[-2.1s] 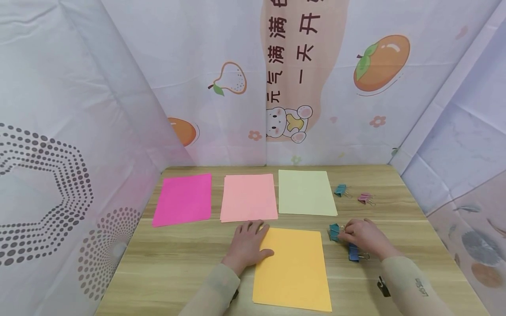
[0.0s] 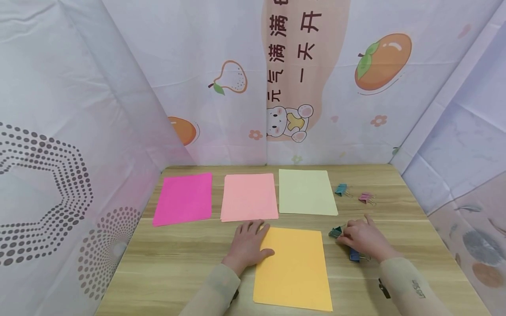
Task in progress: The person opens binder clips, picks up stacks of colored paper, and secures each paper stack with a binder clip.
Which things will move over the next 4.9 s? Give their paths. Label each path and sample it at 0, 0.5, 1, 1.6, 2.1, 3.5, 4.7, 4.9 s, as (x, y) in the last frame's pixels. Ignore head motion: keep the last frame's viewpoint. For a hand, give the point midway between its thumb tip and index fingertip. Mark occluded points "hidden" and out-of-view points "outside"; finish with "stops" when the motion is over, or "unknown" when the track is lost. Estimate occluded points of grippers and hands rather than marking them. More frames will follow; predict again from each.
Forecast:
right hand: (342, 246) (343, 243) (344, 237) (339, 233) (338, 236) (339, 240) (342, 243) (342, 244)

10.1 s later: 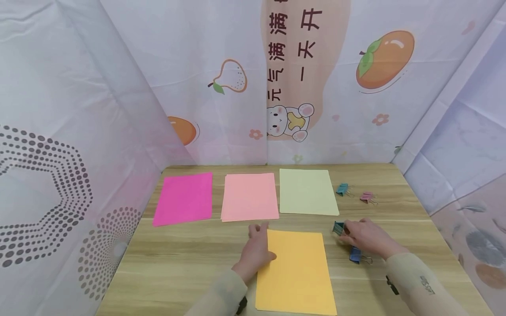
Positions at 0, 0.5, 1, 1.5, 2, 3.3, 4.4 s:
orange paper stack: (294, 270) (294, 271) (294, 270) (294, 269) (292, 268) (288, 258) (289, 258)
left hand: (270, 242) (266, 241) (260, 239) (261, 244) (258, 246) (258, 234) (260, 232)

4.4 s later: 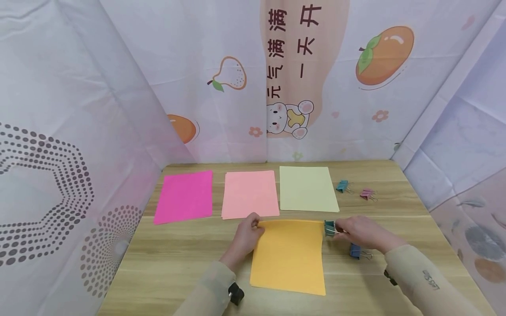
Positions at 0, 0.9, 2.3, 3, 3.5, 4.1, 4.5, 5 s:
orange paper stack: (289, 255) (290, 250) (293, 248) (293, 247) (295, 245) (298, 242) stops
right hand: (338, 240) (336, 239) (333, 237) (331, 239) (331, 239) (329, 238) stops

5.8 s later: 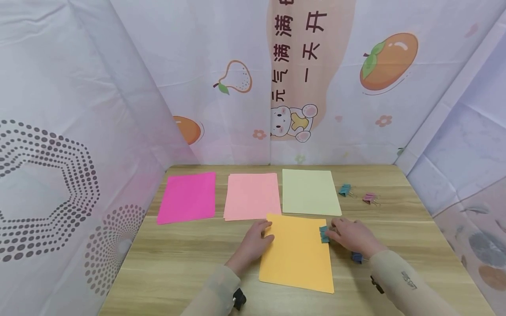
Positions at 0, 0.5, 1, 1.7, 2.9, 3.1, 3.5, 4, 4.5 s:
left hand: (270, 232) (270, 233) (265, 229) (253, 231) (250, 235) (251, 236) unknown
right hand: (330, 235) (330, 231) (333, 228) (339, 222) (350, 229) (351, 231) (354, 236) (359, 243) (361, 249)

